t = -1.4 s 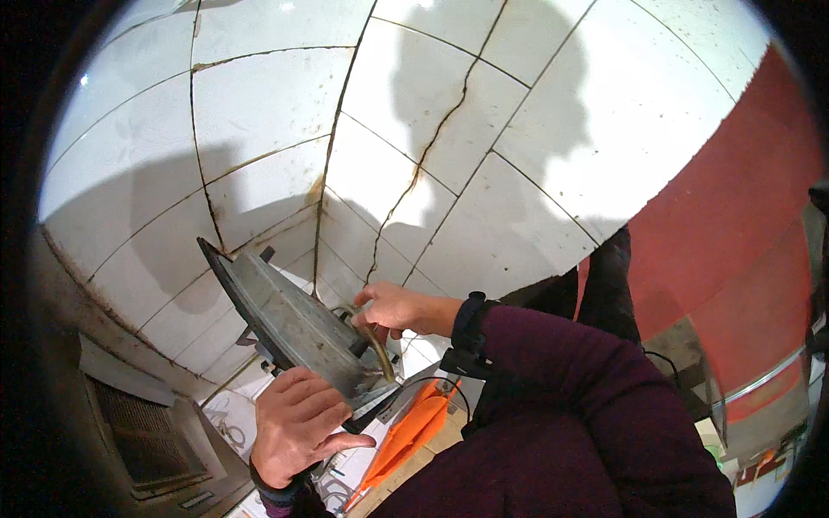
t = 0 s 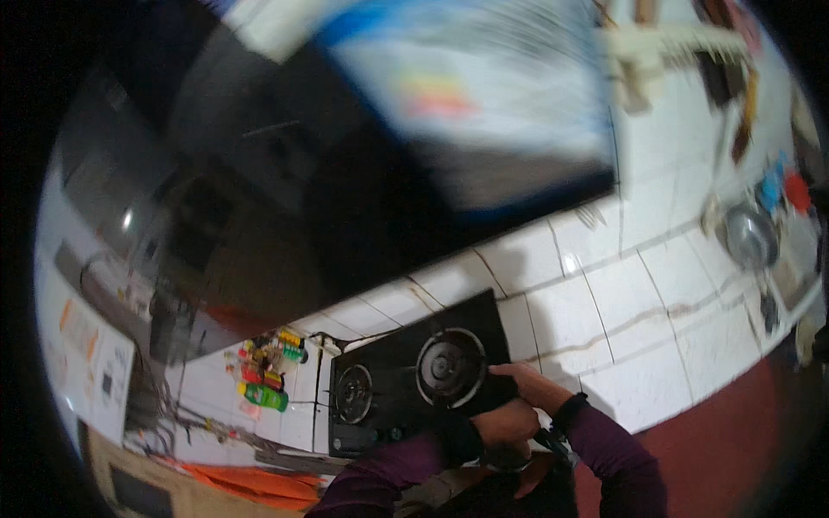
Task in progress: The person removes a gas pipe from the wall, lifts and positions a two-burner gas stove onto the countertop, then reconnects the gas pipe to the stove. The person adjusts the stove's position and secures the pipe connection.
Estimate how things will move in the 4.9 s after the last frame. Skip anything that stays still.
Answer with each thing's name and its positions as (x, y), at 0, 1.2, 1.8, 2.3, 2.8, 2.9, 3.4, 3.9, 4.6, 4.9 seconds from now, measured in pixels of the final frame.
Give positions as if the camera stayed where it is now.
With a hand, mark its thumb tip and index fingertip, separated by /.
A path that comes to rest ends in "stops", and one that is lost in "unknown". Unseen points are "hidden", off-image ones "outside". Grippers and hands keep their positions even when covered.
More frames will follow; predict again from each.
black two-burner gas stove: (412, 376) (437, 389) (399, 396) (411, 442) (405, 447) (408, 448) (420, 460) (433, 474) (424, 490) (421, 488)
left hand: (523, 450)/(520, 434) (344, 388)/(350, 397) (311, 429)/(321, 428) (321, 493)/(332, 486) (322, 498)/(337, 490) (325, 498)/(341, 489) (338, 511)/(356, 503) outside outside outside
right hand: (494, 383)/(489, 369) (566, 340)/(567, 341) (559, 321)/(546, 328) (557, 343)/(544, 347) (556, 339)/(542, 338) (559, 335)/(544, 334) (561, 335)/(552, 333) (569, 351)/(564, 348) (575, 370)/(576, 363) (577, 373)/(580, 365)

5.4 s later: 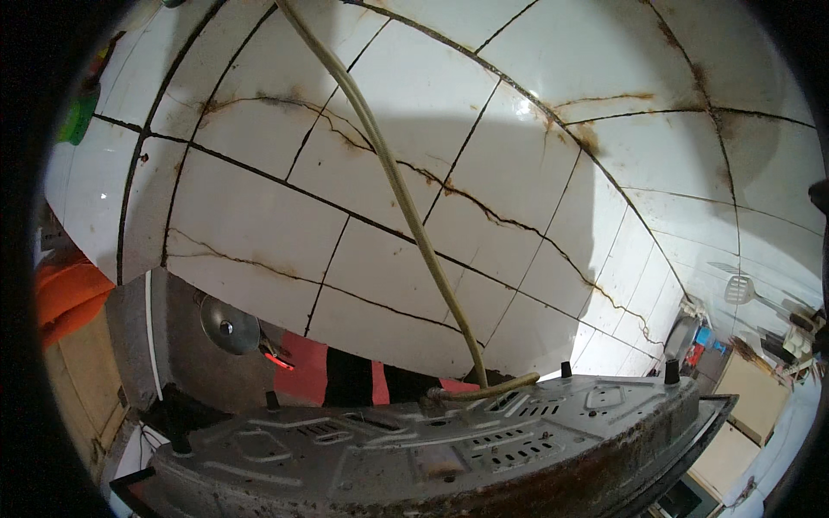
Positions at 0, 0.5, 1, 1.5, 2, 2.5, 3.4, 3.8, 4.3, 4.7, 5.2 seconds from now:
black two-burner gas stove: (430, 456) (415, 472) (391, 440) (434, 391) (486, 319) (477, 286) (492, 308) (506, 310) (509, 313) (510, 314) (501, 332)
left hand: (173, 423)/(187, 401) (176, 427)/(189, 406) (145, 413)/(158, 387) (185, 294)/(157, 248) (361, 76)/(362, 70) (356, 73)/(350, 74) (451, 418)/(451, 400) (560, 446)/(564, 439) (565, 397)/(565, 401) (529, 386)/(539, 374) (505, 408)/(514, 392)
right hand: (658, 396)/(646, 370) (660, 397)/(651, 370) (657, 388)/(654, 358) (624, 384)/(607, 366) (595, 379)/(573, 365) (594, 370)/(574, 359) (576, 376)/(569, 363) (586, 372)/(575, 362) (604, 329)/(602, 333) (622, 264)/(611, 255) (610, 270)/(593, 269)

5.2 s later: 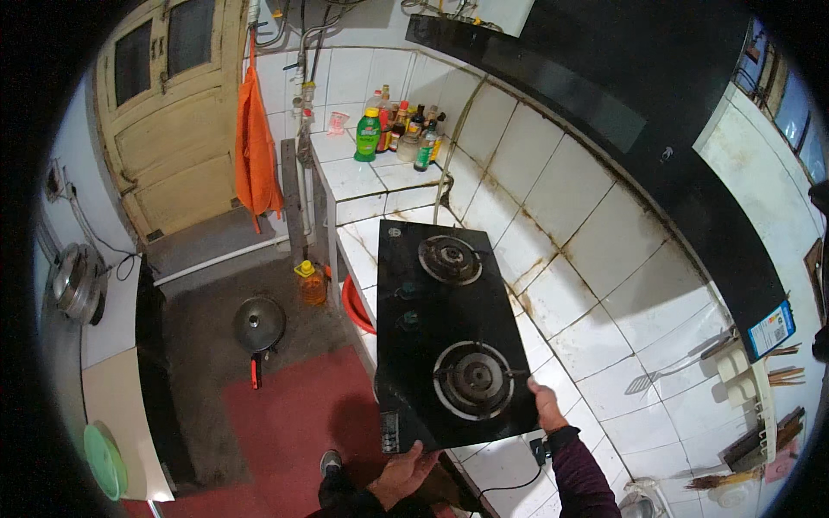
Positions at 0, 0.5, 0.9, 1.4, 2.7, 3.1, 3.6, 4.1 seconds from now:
black two-burner gas stove: (447, 326) (409, 313) (394, 301) (390, 292) (401, 336) (411, 336) (398, 339) (374, 348)
left hand: (414, 444)/(427, 443) (340, 418)/(346, 408) (308, 376)/(311, 374) (284, 349)/(283, 352) (330, 260)/(324, 259) (348, 258)/(347, 263) (335, 260)/(328, 259) (348, 262)/(351, 269)
right hand: (530, 379)/(521, 389) (469, 405)/(467, 412) (493, 315)/(495, 321) (468, 225)/(467, 237) (539, 446)/(522, 452) (532, 463)/(520, 465) (516, 473)/(503, 471) outside

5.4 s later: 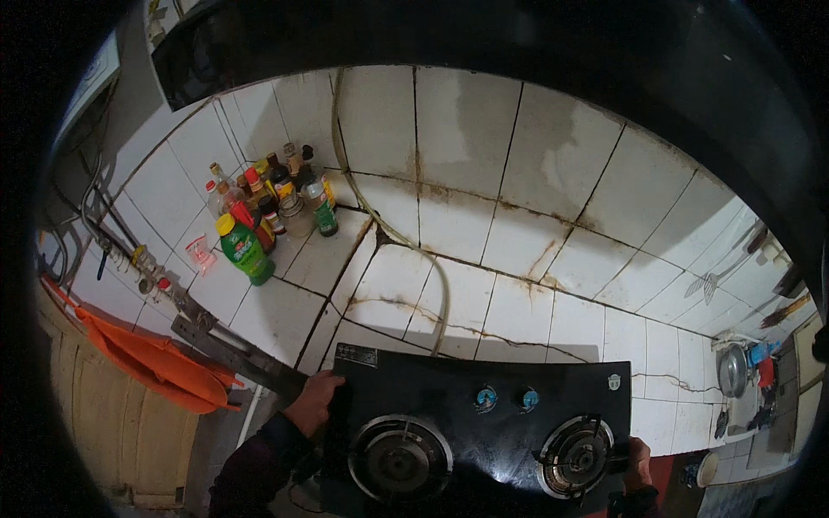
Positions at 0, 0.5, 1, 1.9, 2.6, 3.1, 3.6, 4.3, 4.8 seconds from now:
black two-burner gas stove: (482, 438) (476, 440) (486, 471) (508, 423) (486, 387) (494, 378) (502, 389) (489, 392) (494, 389)
left hand: (336, 399)/(342, 380) (334, 395)/(338, 381) (345, 415)/(350, 410) (381, 365)/(382, 360) (364, 358)/(372, 341) (379, 332)/(379, 326) (334, 374)/(329, 366) (372, 446)/(376, 443) (370, 449)/(380, 444)
right hand: (633, 438)/(621, 442) (629, 442)/(615, 449) (637, 460)/(628, 461) (653, 426)/(640, 433) (627, 397)/(620, 399) (630, 388)/(621, 392) (629, 388)/(624, 394) (630, 382)/(624, 389) (634, 391)/(632, 402)

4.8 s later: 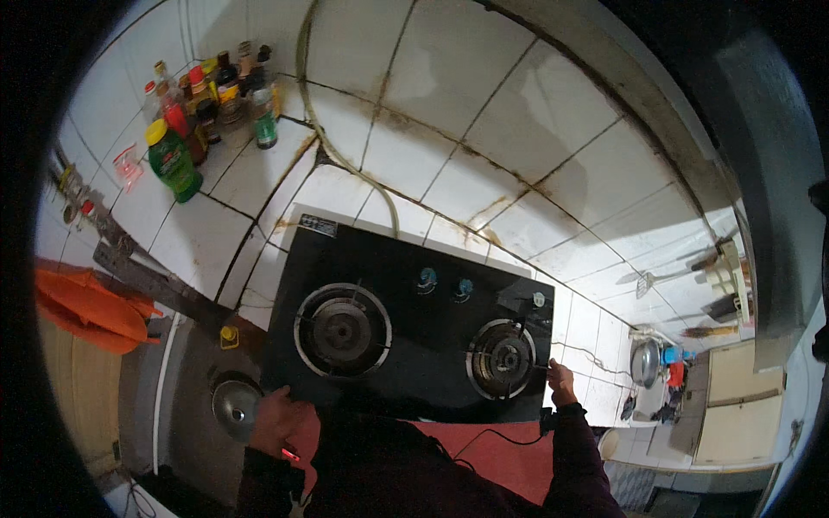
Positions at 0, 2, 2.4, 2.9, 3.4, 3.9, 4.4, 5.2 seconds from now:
black two-burner gas stove: (417, 334) (419, 337) (425, 360) (449, 372) (458, 353) (426, 323) (409, 296) (405, 286)
left hand: (291, 391)/(301, 384) (428, 257)/(422, 245) (408, 267)/(398, 268) (377, 307)/(375, 308) (360, 377)/(353, 375) (385, 420)/(379, 405) (422, 394)/(416, 383) (417, 376)/(423, 366)
right hand: (552, 358)/(549, 368) (459, 412)/(447, 399) (477, 427)/(466, 414) (531, 409)/(522, 402) (556, 348)/(549, 349) (512, 265)/(509, 266) (458, 219)/(454, 216) (440, 223)/(435, 211)

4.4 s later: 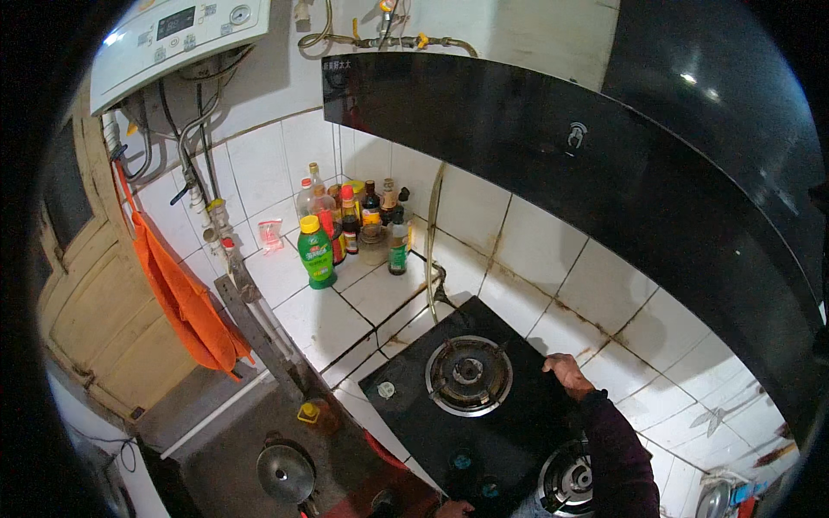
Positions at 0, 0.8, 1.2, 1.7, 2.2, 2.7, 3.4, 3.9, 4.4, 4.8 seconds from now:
black two-burner gas stove: (490, 427) (489, 418) (502, 426) (502, 426) (502, 426) (502, 426) (502, 426) (508, 426) (516, 424) (509, 436)
left hand: (473, 513)/(471, 504) (475, 496)/(484, 491) (468, 505)/(474, 502) (460, 451)/(460, 441) (556, 488)/(558, 472) (586, 469)/(586, 467) (445, 401)/(435, 379) (428, 348)/(410, 337) (418, 348)/(419, 347) (375, 408)/(383, 390)
right hand: (547, 366)/(544, 364) (531, 369)/(529, 359) (613, 383)/(611, 372) (635, 418)/(630, 418) (627, 361)/(619, 362) (620, 367)/(611, 369) outside (610, 497)/(590, 496) (610, 499)/(601, 497) (630, 483)/(625, 489)

